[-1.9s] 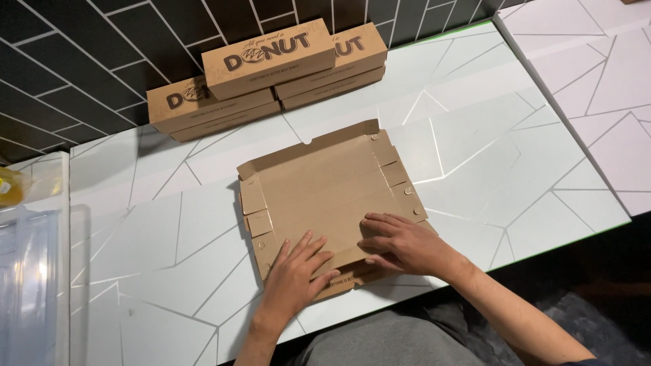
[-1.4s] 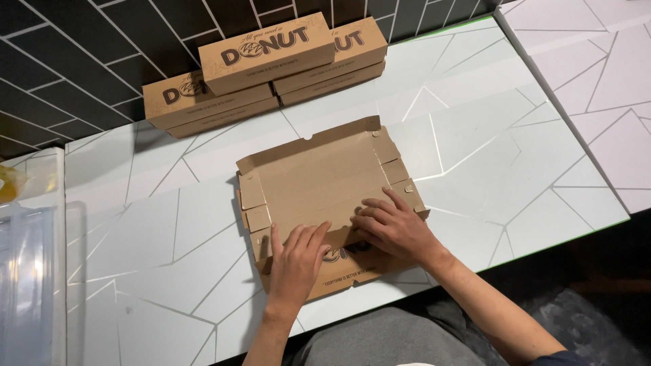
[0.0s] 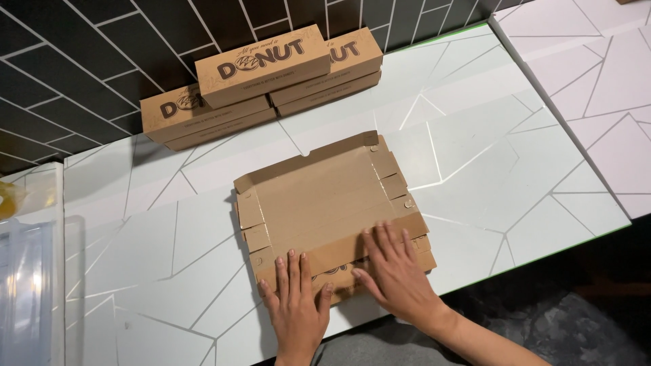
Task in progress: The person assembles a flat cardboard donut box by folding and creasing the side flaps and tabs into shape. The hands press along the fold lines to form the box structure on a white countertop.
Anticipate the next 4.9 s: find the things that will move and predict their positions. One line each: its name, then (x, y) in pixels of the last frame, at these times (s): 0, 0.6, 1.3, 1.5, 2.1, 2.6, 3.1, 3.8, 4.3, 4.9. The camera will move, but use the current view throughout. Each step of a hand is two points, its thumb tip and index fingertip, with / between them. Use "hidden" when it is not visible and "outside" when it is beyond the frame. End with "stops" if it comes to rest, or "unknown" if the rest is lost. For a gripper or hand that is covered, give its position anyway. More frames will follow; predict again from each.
left hand: (330, 286)/(304, 256) (302, 289)/(292, 258) (328, 279)/(321, 246) (297, 287)/(288, 255) (332, 278)/(326, 246) (331, 278)/(309, 247) (305, 288)/(289, 258) (304, 286)/(294, 256) (345, 283)/(330, 250) (324, 285)/(308, 253)
right hand: (352, 273)/(364, 227) (373, 268)/(372, 230) (352, 275)/(343, 240) (379, 264)/(377, 227) (353, 273)/(343, 238) (361, 270)/(358, 230) (380, 263)/(375, 227) (374, 265)/(365, 231) (345, 279)/(335, 242) (366, 262)/(368, 221)

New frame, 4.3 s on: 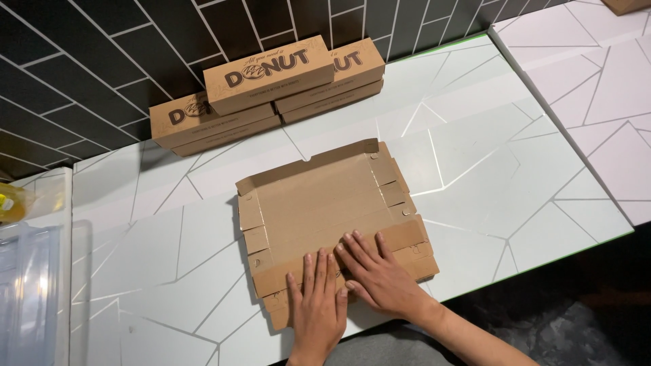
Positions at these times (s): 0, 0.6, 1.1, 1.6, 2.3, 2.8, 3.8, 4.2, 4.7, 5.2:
left hand: (346, 288)/(331, 255) (326, 290)/(310, 258) (312, 293)/(300, 262) (351, 281)/(338, 247) (300, 308)/(292, 272) (266, 248)/(258, 242) (323, 237)/(322, 210) (304, 243)/(297, 214) (336, 256)/(323, 225) (287, 262)/(272, 236)
right hand: (346, 284)/(337, 247) (367, 267)/(369, 227) (385, 266)/(382, 229) (352, 278)/(343, 243) (395, 267)/(389, 261) (381, 206)/(377, 200) (333, 247)/(336, 211) (351, 247)/(346, 211) (334, 252)/(326, 220) (368, 235)/(370, 201)

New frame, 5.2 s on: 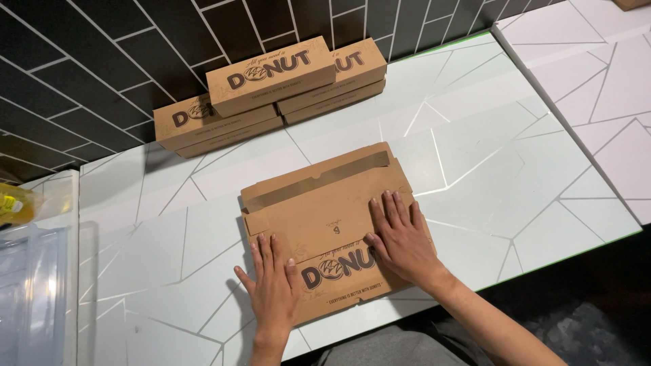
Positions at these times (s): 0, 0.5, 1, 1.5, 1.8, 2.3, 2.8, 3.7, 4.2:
left hand: (289, 262)/(274, 236) (324, 256)/(314, 226) (329, 254)/(311, 224) (295, 262)/(281, 235) (334, 258)/(327, 227) (296, 260)/(276, 237) (308, 260)/(300, 231) (288, 267)/(277, 239) (328, 268)/(318, 235)
right hand: (370, 235)/(372, 200) (344, 252)/(339, 218) (359, 252)/(345, 212) (367, 251)/(372, 212) (337, 255)/(329, 221) (364, 244)/(372, 207) (363, 247)/(361, 212) (370, 248)/(378, 209) (339, 271)/(339, 228)

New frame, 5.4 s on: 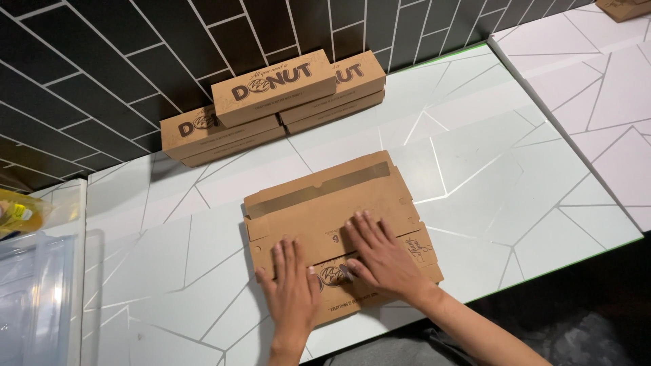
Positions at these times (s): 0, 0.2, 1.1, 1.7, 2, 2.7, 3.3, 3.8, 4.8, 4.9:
left hand: (312, 268)/(297, 240) (338, 270)/(327, 236) (334, 274)/(325, 241) (335, 269)/(325, 237) (306, 273)/(296, 243) (328, 269)/(316, 239) (336, 266)/(326, 232) (287, 274)/(269, 249) (338, 270)/(329, 235) (337, 270)/(329, 237)
right hand: (347, 262)/(347, 222) (329, 277)/(327, 235) (340, 280)/(336, 238) (345, 266)/(341, 226) (366, 258)/(369, 218) (344, 264)/(342, 227) (335, 273)/(331, 231) (376, 246)/(383, 207) (337, 271)/(332, 231) (338, 270)/(334, 232)

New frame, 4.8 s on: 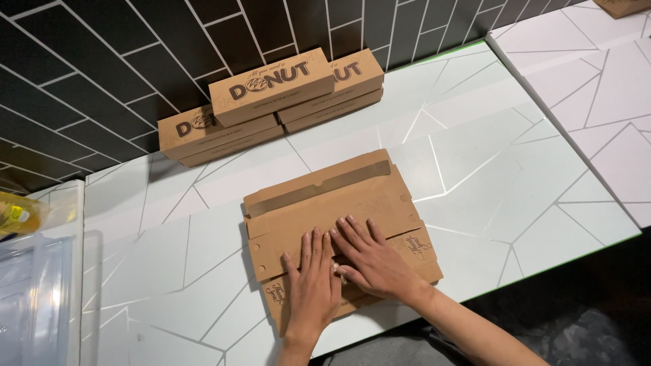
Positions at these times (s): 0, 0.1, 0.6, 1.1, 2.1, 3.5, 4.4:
flat brown cardboard donut box blank: (333, 220) (332, 220) (332, 218) (332, 219) (327, 216) (337, 252) (335, 253)
left hand: (337, 269)/(327, 233) (336, 268)/(328, 236) (300, 270)/(282, 243) (297, 273)/(285, 246) (265, 271)/(243, 257) (357, 205)/(351, 179) (359, 196)/(360, 170)
right hand: (336, 270)/(331, 230) (337, 269)/(333, 231) (360, 250)/(363, 212) (370, 249)/(368, 214) (401, 204)/(404, 183) (387, 182)/(391, 162) (370, 183)/(366, 173)

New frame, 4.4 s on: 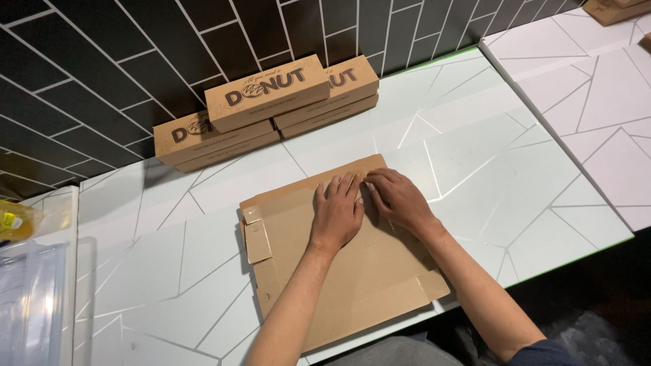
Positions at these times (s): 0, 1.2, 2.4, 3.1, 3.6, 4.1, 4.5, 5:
left hand: (359, 202)/(360, 176) (362, 202)/(361, 177) (359, 207)/(363, 181) (357, 210)/(362, 185) (358, 209)/(361, 179) (357, 210)/(363, 177) (358, 211)/(364, 193) (354, 209)/(362, 192)
right hand: (370, 189)/(365, 179) (371, 190)/(371, 182) (369, 194)/(365, 187) (370, 193)/(364, 177) (372, 194)/(368, 192) (367, 193)/(363, 184) (368, 194)/(361, 172) (387, 182)/(375, 191)

